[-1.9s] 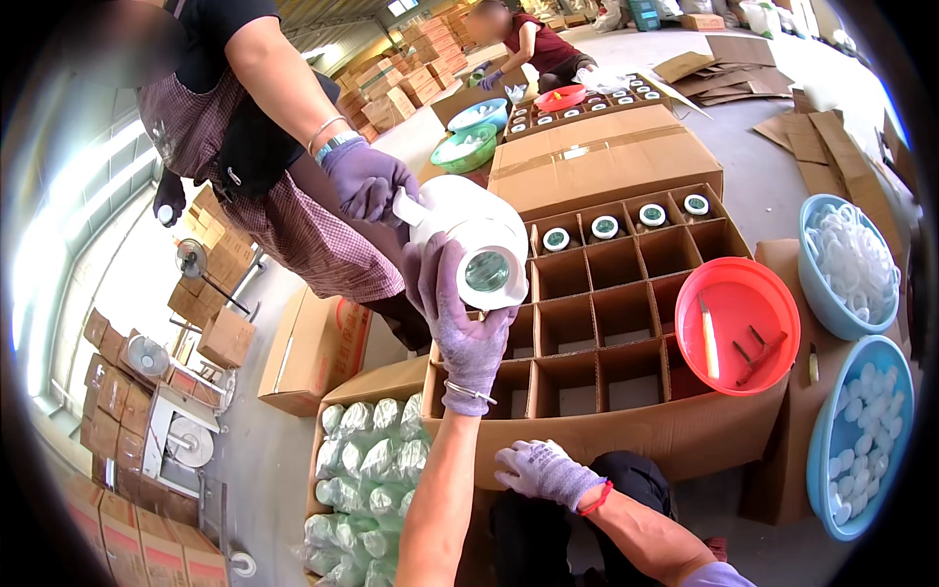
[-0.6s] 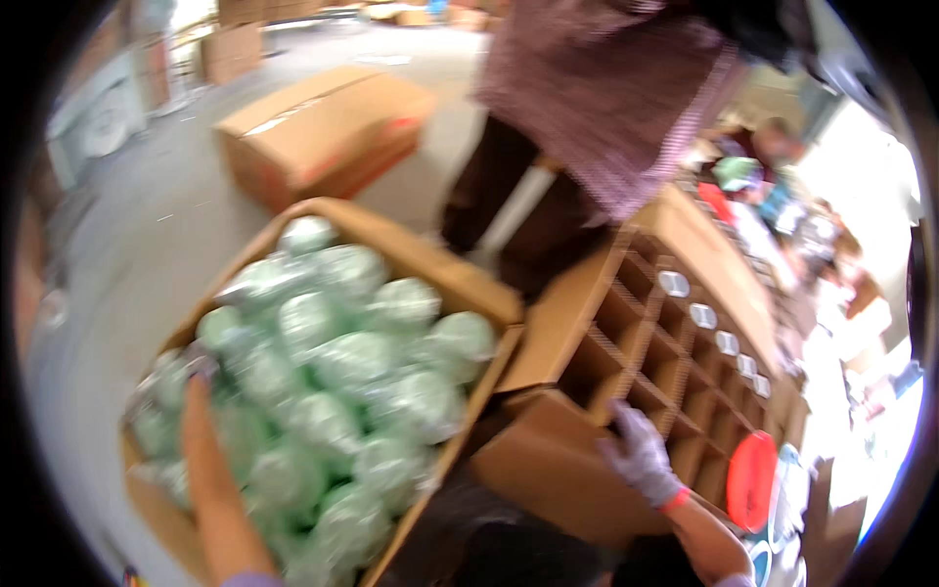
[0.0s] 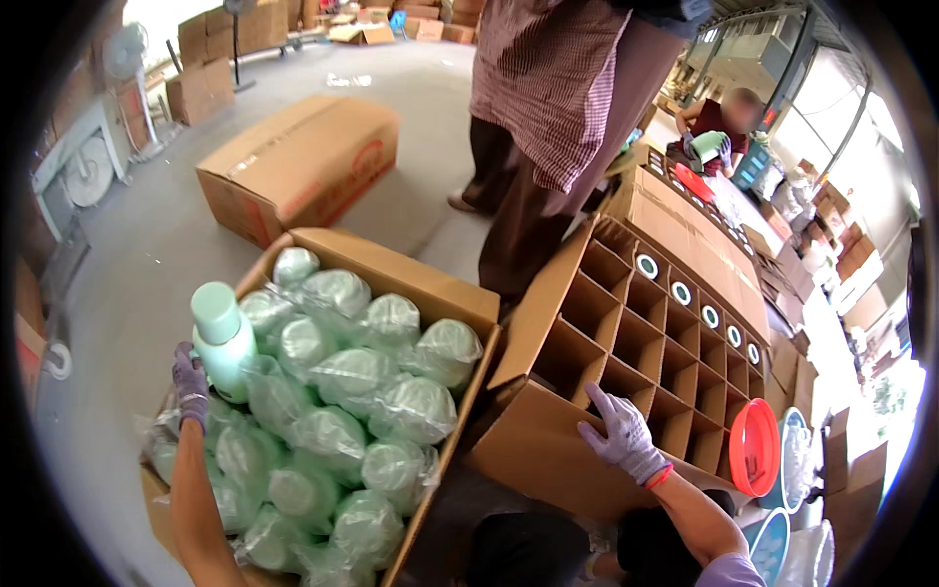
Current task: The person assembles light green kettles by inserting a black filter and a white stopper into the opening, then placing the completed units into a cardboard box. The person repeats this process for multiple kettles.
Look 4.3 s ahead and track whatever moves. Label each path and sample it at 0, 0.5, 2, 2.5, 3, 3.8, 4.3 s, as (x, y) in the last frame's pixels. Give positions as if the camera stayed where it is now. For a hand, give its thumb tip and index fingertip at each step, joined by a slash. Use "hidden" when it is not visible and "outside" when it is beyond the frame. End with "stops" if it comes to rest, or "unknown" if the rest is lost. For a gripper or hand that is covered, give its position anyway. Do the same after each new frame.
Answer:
light green kettle: (226, 349) (518, 543) outside (762, 559) (727, 540) (707, 524) (685, 517)
light green cup cap: (214, 310) (490, 347) (766, 447) stops
knife with cream handle: hidden hidden (747, 449) (784, 532) (782, 555) outside (713, 581)
left hand: (192, 358)/(188, 346) (463, 468)/(487, 451) outside outside/(775, 546) (691, 578)/(747, 539) (674, 571)/(727, 537) (665, 569)/(701, 550)
right hand: (582, 425)/(593, 384) (729, 560)/(732, 382) (723, 429)/(724, 424) (752, 496)/(750, 491) (739, 544)/(733, 538) outside/(707, 585) outside/(677, 583)

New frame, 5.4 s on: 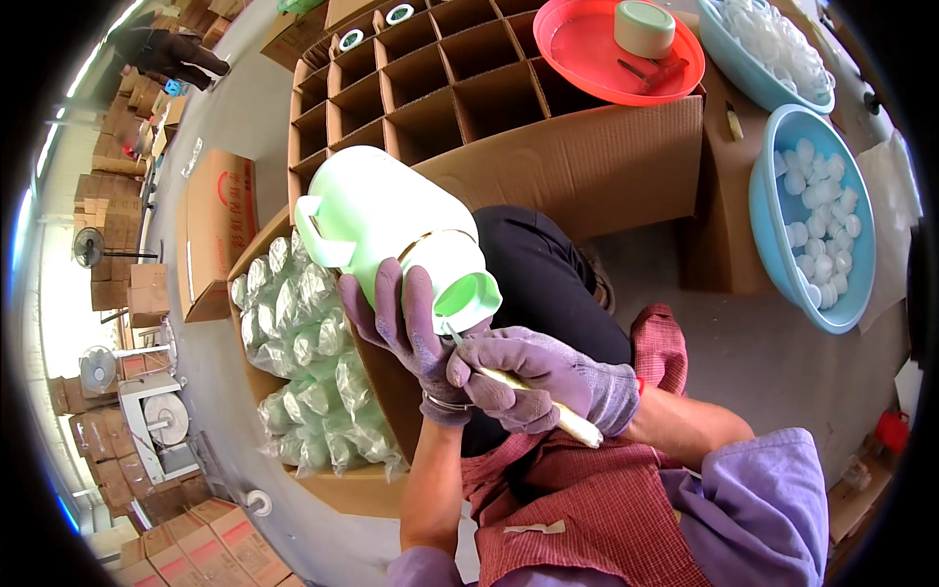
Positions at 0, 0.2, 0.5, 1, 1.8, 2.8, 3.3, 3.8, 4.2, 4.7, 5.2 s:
light green kettle: (399, 232) (403, 233) (409, 229) (413, 221) (400, 231) (520, 366) (531, 382) (516, 365) stops
knife with cream handle: (528, 393) (510, 426) (493, 408) (499, 393) (622, 160) (603, 46) stops
green kettle base with black plug: hidden hidden hidden hidden hidden (457, 384) (457, 371) (358, 205) (460, 73) (449, 74) (449, 74)
left hand: (484, 297)/(413, 271) (480, 284)/(405, 264) (471, 284)/(381, 268) (472, 300)/(395, 268) (457, 302)/(326, 264) (413, 355)/(450, 313) (450, 427)/(436, 327) (432, 288)/(388, 220) (442, 257)/(464, 225) (459, 241)/(487, 244) (411, 205)/(394, 163)
right hand: (469, 351)/(460, 375) (461, 353)/(448, 362) (464, 337)/(452, 365) (439, 323)/(435, 356) (559, 99)/(573, 100) (516, 424)/(484, 386) (536, 378)/(502, 313) (414, 220)/(396, 161) (462, 82)/(463, 57) outside outside

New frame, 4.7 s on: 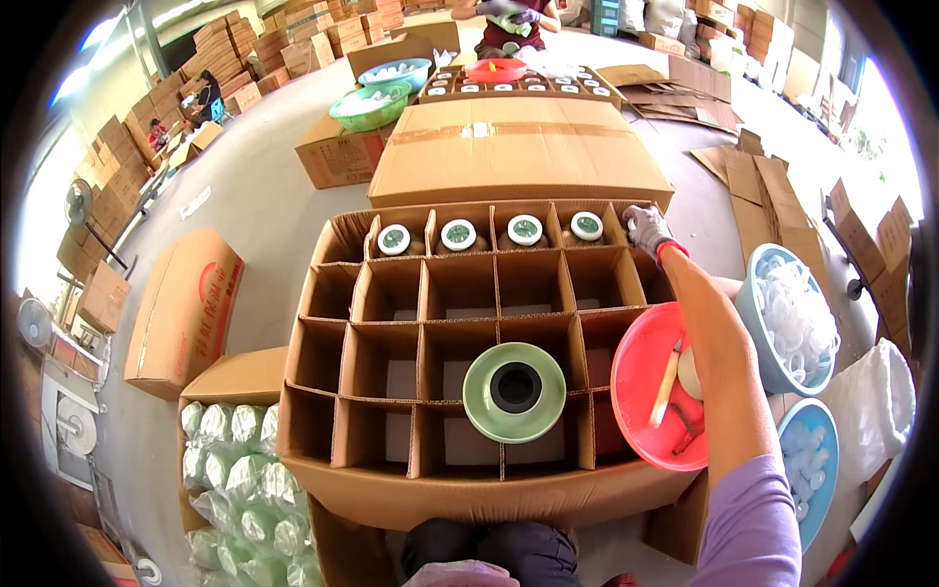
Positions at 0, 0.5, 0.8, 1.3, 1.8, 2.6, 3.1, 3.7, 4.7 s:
green kettle base with black plug: (514, 392) (514, 392) (514, 392) (514, 392) (514, 392) (514, 392) (510, 387) (414, 570) outside
silver glass liner: (637, 225) (614, 263) outside outside hidden hidden outside outside outside
left hand: outside (450, 562)/(432, 507) outside/(302, 536) outside/(340, 563) outside outside outside outside/(399, 550) outside
right hand: (624, 230)/(621, 215) (693, 219)/(674, 204) (551, 484)/(519, 445) outside/(543, 586) outside outside (515, 384)/(475, 368) (431, 571)/(425, 545) outside/(438, 557)

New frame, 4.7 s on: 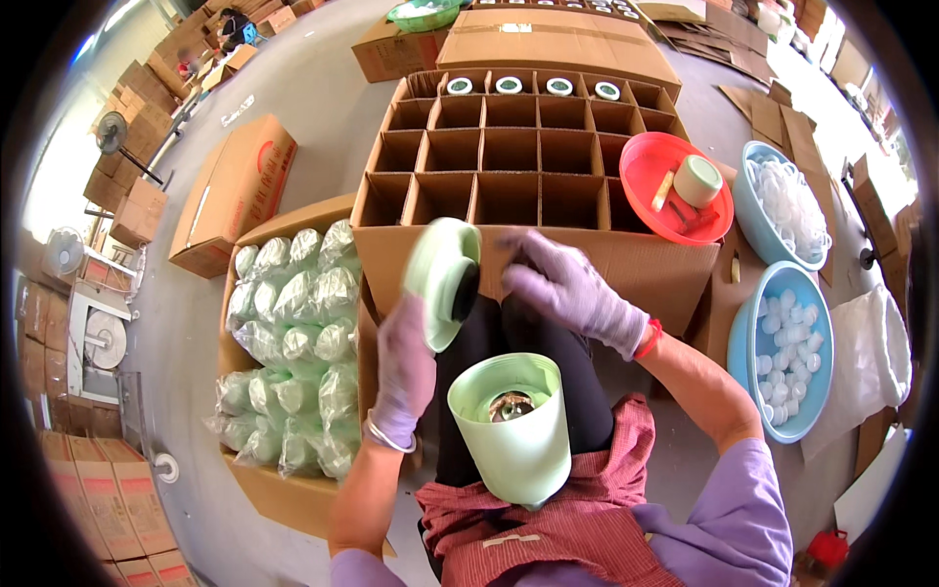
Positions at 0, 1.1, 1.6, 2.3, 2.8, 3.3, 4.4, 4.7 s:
light green kettle: (512, 433) (532, 437) (574, 451) (590, 376) (586, 364) (499, 348) (491, 426) (553, 380)
green kettle base with black plug: (445, 283) (519, 397) (617, 421) (648, 365) (640, 347) (541, 327) (529, 418) (601, 353)
red two-pronged wrench: (693, 222) (693, 222) (693, 222) (693, 222) (693, 222) (704, 219) (612, 448) (629, 313)
left hand: (451, 314)/(464, 272) (508, 416)/(509, 389) (538, 432)/(549, 418) (537, 378)/(550, 360) (530, 341)/(545, 330) (424, 303)/(432, 296) (473, 365)/(486, 373) (477, 379)/(474, 360)
right hand: (502, 280)/(502, 253) (507, 366)/(491, 351) (622, 439)/(665, 418) (645, 323)/(609, 306) (647, 313)/(617, 286) (678, 234)/(678, 225) (597, 424)/(589, 409) (604, 332)/(607, 353)

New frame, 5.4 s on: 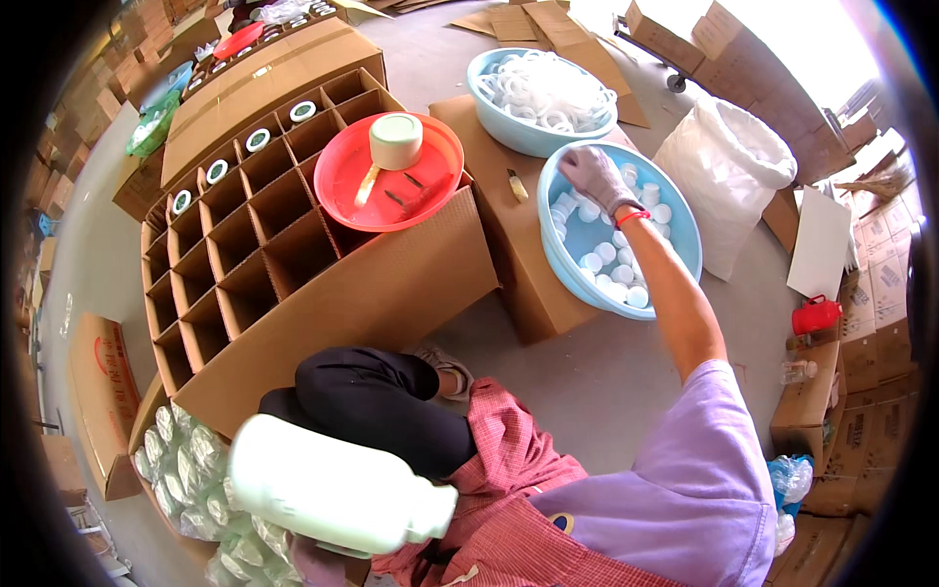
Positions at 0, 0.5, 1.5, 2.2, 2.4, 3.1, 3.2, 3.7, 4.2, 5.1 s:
light green kettle: (335, 487) (264, 434) (239, 417) (267, 461) (352, 463) (392, 486) stops
light green cup cap: (395, 141) (395, 141) (388, 138) (303, 317) (279, 398) (327, 445) stops
white stopper: (575, 164) (523, 211) (273, 354) hidden hidden hidden hidden hidden hidden hidden
clear plastic bag: hidden hidden hidden hidden (173, 489) (198, 444) (185, 450) (112, 461) (111, 402) (267, 432)
left hand: (320, 525)/(307, 504) (282, 499)/(280, 480) (264, 478)/(260, 463) (280, 484)/(262, 463) (343, 497)/(333, 472) (202, 440)/(207, 446) (189, 450)/(191, 448) unknown
right hand: (558, 174)/(562, 174) (518, 227)/(525, 190) (349, 158)/(361, 112) (256, 342)/(249, 327) (277, 395)/(251, 380) (285, 390)/(263, 377) (266, 391)/(243, 376) (251, 409)/(214, 385) (164, 364)/(162, 357) (417, 432)/(415, 420)

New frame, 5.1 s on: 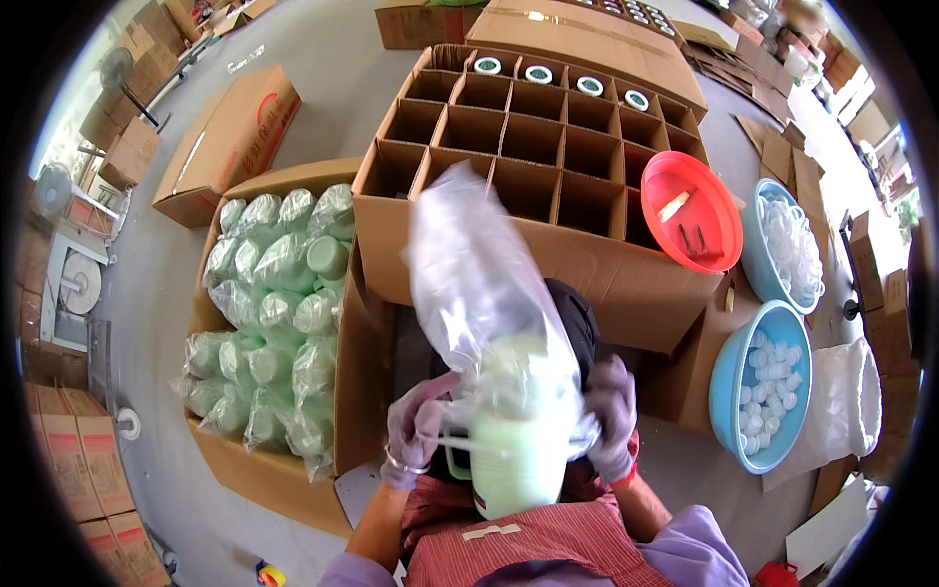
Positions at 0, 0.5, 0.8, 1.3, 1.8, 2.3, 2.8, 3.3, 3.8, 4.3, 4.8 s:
light green kettle: (516, 440) (509, 435) (413, 458) (189, 320) (217, 297) (219, 302) hidden hidden hidden hidden hidden
light green cup cap: (516, 370) (506, 367) (329, 416) (161, 332) (205, 286) (211, 298) hidden hidden hidden hidden hidden
knife with cream handle: (675, 205) (675, 205) (675, 205) (675, 205) (675, 205) (675, 205) (675, 205) (675, 205) (675, 205) (669, 214) (601, 351)
clear plastic bag: (491, 316) (511, 422) (397, 456) (186, 322) (215, 295) (217, 301) hidden hidden hidden hidden hidden
light green kettle: (332, 270) (332, 270) (332, 270) (332, 270) (332, 270) (341, 269) (384, 325) (554, 432) (558, 421) (586, 431) (511, 282)
light green cup cap: (326, 255) (326, 255) (326, 255) (326, 255) (326, 255) (344, 250) (391, 238) (516, 364) (715, 203) (725, 224) (725, 224)
left hand: (437, 408)/(447, 381) (449, 426)/(446, 395) (384, 489)/(393, 474) (204, 335)/(203, 338) (240, 302)/(232, 302) (332, 293)/(325, 283) (354, 277)/(367, 246) (439, 304)/(483, 311) (513, 393)/(489, 341) (510, 436)/(518, 364) (510, 353)/(518, 281)
right hand: (576, 412)/(586, 401) (567, 501)/(565, 493) (535, 482)/(529, 472) (420, 345)/(399, 326) (426, 340)/(413, 319) (422, 338)/(411, 319) (404, 363)/(414, 154) (526, 410)/(528, 336) (701, 210)/(717, 195) (659, 211)/(678, 194) (608, 376)/(605, 322)

